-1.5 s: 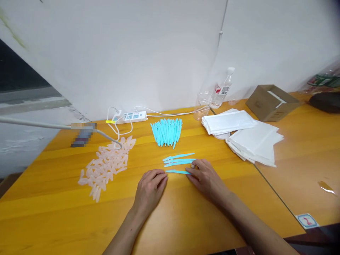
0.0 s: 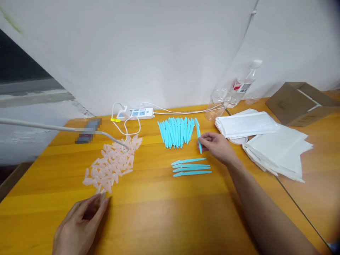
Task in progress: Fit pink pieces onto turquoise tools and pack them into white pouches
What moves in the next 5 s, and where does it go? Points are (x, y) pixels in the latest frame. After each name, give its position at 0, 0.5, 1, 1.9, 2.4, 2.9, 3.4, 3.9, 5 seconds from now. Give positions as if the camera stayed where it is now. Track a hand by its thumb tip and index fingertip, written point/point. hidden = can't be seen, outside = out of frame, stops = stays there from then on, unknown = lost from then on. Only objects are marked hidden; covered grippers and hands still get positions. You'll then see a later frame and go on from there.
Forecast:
turquoise tool: (199, 136) (188, 179) (201, 176) (212, 179) (200, 183) (192, 184) (190, 176) (193, 175) (193, 175)
turquoise tool: hidden hidden hidden hidden hidden hidden hidden (191, 130) (193, 189)
pink cap: (103, 196) (134, 189) (152, 187) (185, 184) (175, 179) (179, 185) (179, 177) stops
left hand: (107, 202)/(102, 197) (132, 194)/(133, 183) (178, 195)/(182, 191) (187, 184)/(189, 181) (173, 179)/(172, 179) (178, 189)/(181, 186) (175, 184)/(177, 180) (114, 192)/(113, 186) (160, 190)/(158, 184)
right hand: (197, 139)/(198, 141) (197, 182)/(198, 187) (209, 179)/(208, 184) (220, 183)/(220, 188) (208, 185)/(209, 192) (199, 185)/(199, 188) (198, 179)/(197, 182) (189, 132)/(192, 136) (201, 192)/(201, 197)

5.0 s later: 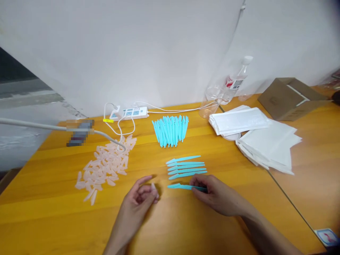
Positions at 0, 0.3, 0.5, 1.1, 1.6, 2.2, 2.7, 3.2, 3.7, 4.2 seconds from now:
turquoise tool: (188, 187) (189, 188) (189, 188) (189, 190) (185, 189) (187, 180) (190, 178) stops
turquoise tool: hidden hidden hidden hidden hidden hidden (185, 128) (192, 125) (185, 163) (181, 169)
pink cap: (154, 188) (167, 188) (166, 188) (166, 191) (174, 192) (175, 183) stops
pink cap: hidden hidden hidden hidden hidden hidden hidden (113, 179) (134, 172) (157, 173)
left hand: (154, 190)/(152, 184) (164, 186)/(162, 187) (165, 187)/(162, 188) (165, 192)/(163, 193) (172, 196)/(175, 192) (170, 189)/(173, 183) (120, 176)/(118, 174) (111, 179)/(111, 175) (135, 175)/(135, 173) (156, 176)/(157, 176)
right hand: (195, 190)/(195, 194) (196, 190)/(198, 196) (196, 190)/(197, 196) (195, 192)/(198, 198) (193, 189)/(192, 193) (195, 181)/(192, 183) (185, 130)/(188, 132) (191, 128)/(192, 130) (193, 163)/(192, 166) (192, 168)/(190, 172)

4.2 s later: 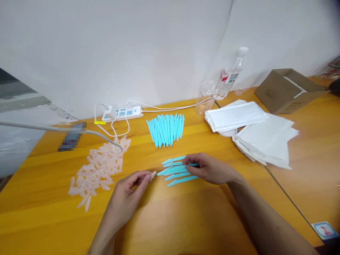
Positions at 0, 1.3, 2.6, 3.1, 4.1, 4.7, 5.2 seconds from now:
turquoise tool: (178, 169) (177, 174) (187, 183) stops
turquoise tool: hidden hidden hidden (183, 127) (182, 165) (182, 169) (184, 185)
pink cap: (153, 174) (152, 183) (172, 189) stops
pink cap: hidden hidden hidden hidden (125, 183) (156, 173) (170, 188)
left hand: (150, 179)/(152, 178) (148, 184)/(150, 184) (169, 195)/(170, 184) (112, 187)/(116, 181) (126, 187)/(127, 176) (153, 176)/(149, 174) (167, 190)/(166, 189)
right hand: (187, 169)/(186, 173) (185, 172)/(185, 176) (193, 157)/(198, 164) (183, 129)/(186, 130) (191, 167)/(189, 170) (193, 170)/(191, 173) (196, 182)/(204, 188)

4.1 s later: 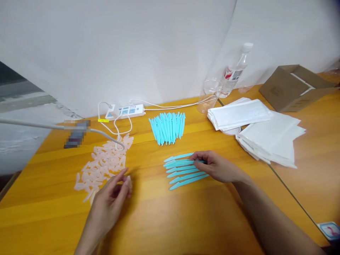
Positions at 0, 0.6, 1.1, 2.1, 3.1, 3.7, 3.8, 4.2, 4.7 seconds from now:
turquoise tool: (185, 163) (185, 166) (187, 182) (191, 183) stops
turquoise tool: hidden hidden hidden hidden hidden (198, 126) (201, 128) (191, 155) (190, 157)
pink cap: (128, 179) (158, 170) (172, 184) (176, 190) stops
left hand: (129, 183)/(130, 173) (156, 172)/(152, 170) (170, 187)/(169, 186) (174, 193)/(179, 182) (122, 175)/(122, 169) (111, 176)/(112, 171) (111, 177)/(113, 172) (117, 177)/(118, 176) (121, 173)/(123, 169)
right hand: (193, 165)/(191, 168) (195, 167)/(193, 171) (198, 180)/(207, 186) (200, 154)/(201, 159) (190, 133)/(192, 135) (199, 130)/(201, 133) (201, 135)/(202, 136) (199, 156)/(198, 160) (199, 158)/(199, 161)

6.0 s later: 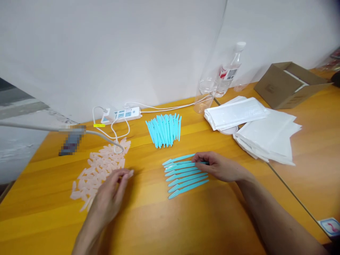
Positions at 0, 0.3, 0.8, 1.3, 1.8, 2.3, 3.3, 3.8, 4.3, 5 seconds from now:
turquoise tool: (185, 165) (184, 169) (186, 185) (192, 188) (191, 191) (189, 193) stops
pink cap: (131, 173) (160, 176) (172, 187) (173, 194) (174, 200) stops
white pouch: hidden hidden hidden hidden hidden hidden (273, 138) (273, 138) (274, 138) outside
left hand: (130, 178)/(131, 176) (157, 178)/(157, 183) (170, 190)/(172, 190) (178, 206)/(181, 195) (173, 199)/(177, 187) (167, 178)/(172, 165) (170, 200)/(175, 183) (170, 206)/(175, 186) (167, 204)/(159, 176) (225, 225)/(216, 201)
right hand: (195, 166)/(196, 170) (195, 169)/(194, 172) (195, 183)/(201, 189) (200, 170)/(202, 176) (197, 159)/(197, 163) (198, 158)/(196, 160) (232, 193)/(228, 185) (243, 192)/(239, 179) (264, 154)/(263, 150) (218, 249)/(217, 220)

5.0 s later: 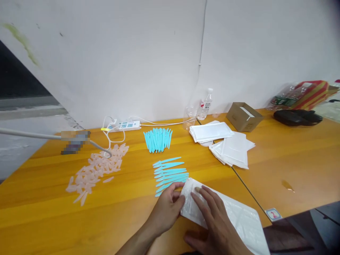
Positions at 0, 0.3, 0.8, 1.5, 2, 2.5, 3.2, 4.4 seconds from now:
turquoise tool: (167, 160) (167, 160) (167, 160) (170, 148) hidden hidden hidden hidden
turquoise tool: (169, 165) (169, 165) (169, 165) (169, 165) (171, 164) (173, 163) (160, 141) hidden
turquoise tool: (171, 171) (171, 171) (171, 171) (171, 171) (171, 171) (171, 171) (171, 171) (151, 140)
white pouch: (226, 216) (215, 197) (191, 205) (200, 173) (188, 164) (211, 149) (181, 155) (182, 154)
left hand: (193, 195)/(191, 187) (187, 189)/(186, 186) (166, 201)/(166, 206) (171, 147)/(173, 145) (171, 163)/(176, 156) (175, 161)/(174, 154) (158, 141)/(146, 119) (150, 136)/(124, 113)
right hand: (190, 224)/(189, 195) (196, 204)/(186, 175) (177, 216)/(168, 193) (197, 183)/(191, 163) (185, 173)/(182, 156) (199, 154)/(206, 133) (180, 167)/(179, 144) (180, 165)/(181, 142)

